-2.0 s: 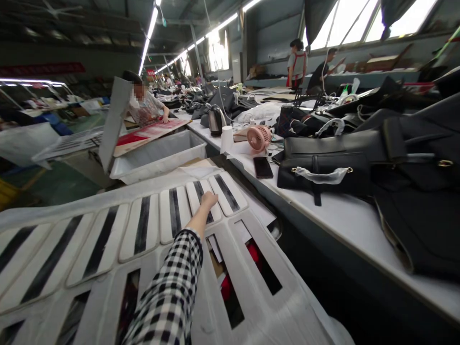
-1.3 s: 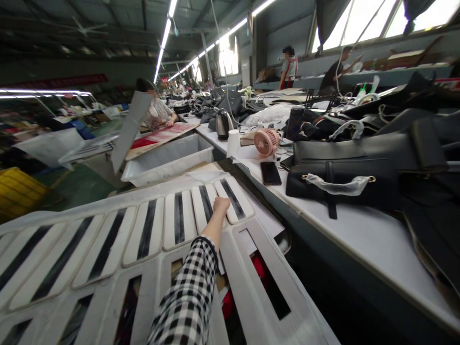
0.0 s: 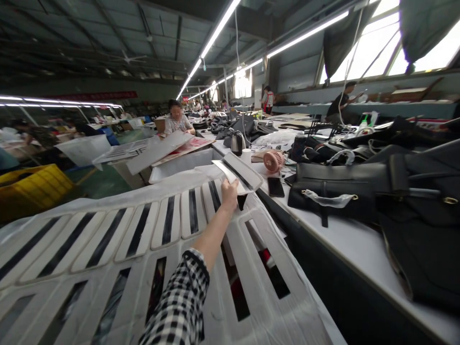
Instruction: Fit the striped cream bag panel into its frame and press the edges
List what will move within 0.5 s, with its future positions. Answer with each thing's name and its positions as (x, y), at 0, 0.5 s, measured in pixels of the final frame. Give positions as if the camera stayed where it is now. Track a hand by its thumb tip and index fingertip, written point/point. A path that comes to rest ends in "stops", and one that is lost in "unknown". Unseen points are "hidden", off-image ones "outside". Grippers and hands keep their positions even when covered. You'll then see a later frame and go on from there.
cream bag panel with black stripe: (241, 173) (260, 151)
left hand: (242, 180)/(239, 180) (256, 164)/(252, 160)

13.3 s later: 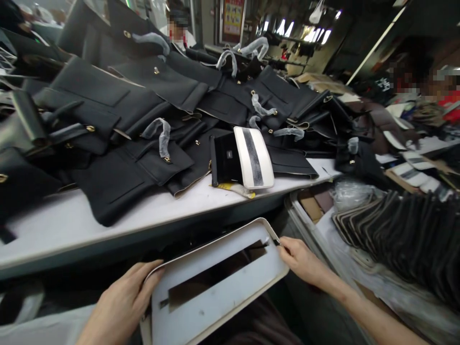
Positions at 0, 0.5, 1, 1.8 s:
left hand: (160, 275)/(162, 265) (171, 256)/(162, 272) (174, 258)/(175, 261) (169, 265)/(173, 257)
right hand: (279, 245)/(286, 257) (276, 244)/(278, 258) (273, 255)/(272, 251) (271, 244)/(271, 236)

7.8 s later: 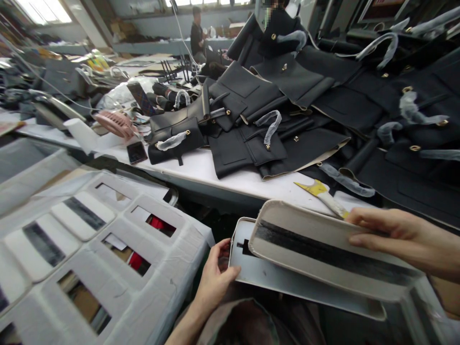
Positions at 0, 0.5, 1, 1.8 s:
cream bag panel with black stripe: (332, 252) (306, 256) (300, 257) (298, 261)
left hand: (236, 268)/(231, 242) (236, 270)/(232, 242) (233, 276)/(230, 242) (237, 251)/(235, 231)
right hand: (345, 239)/(349, 243) (301, 235)/(303, 234) (293, 234)/(293, 233) (279, 264)/(263, 241)

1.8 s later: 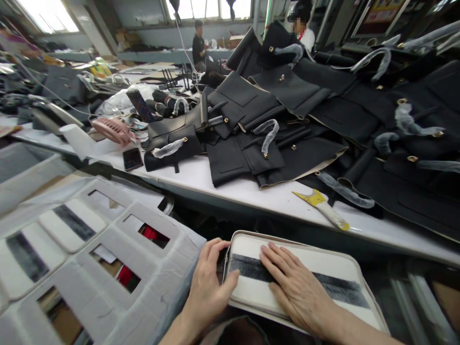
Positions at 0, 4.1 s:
cream bag panel with black stripe: (296, 281) (318, 273)
cream-rimmed slotted bag frame: (298, 286) (320, 273)
left hand: (231, 269)/(230, 246) (371, 338)/(383, 336)
right hand: (277, 283)/(259, 257) (392, 320)/(376, 301)

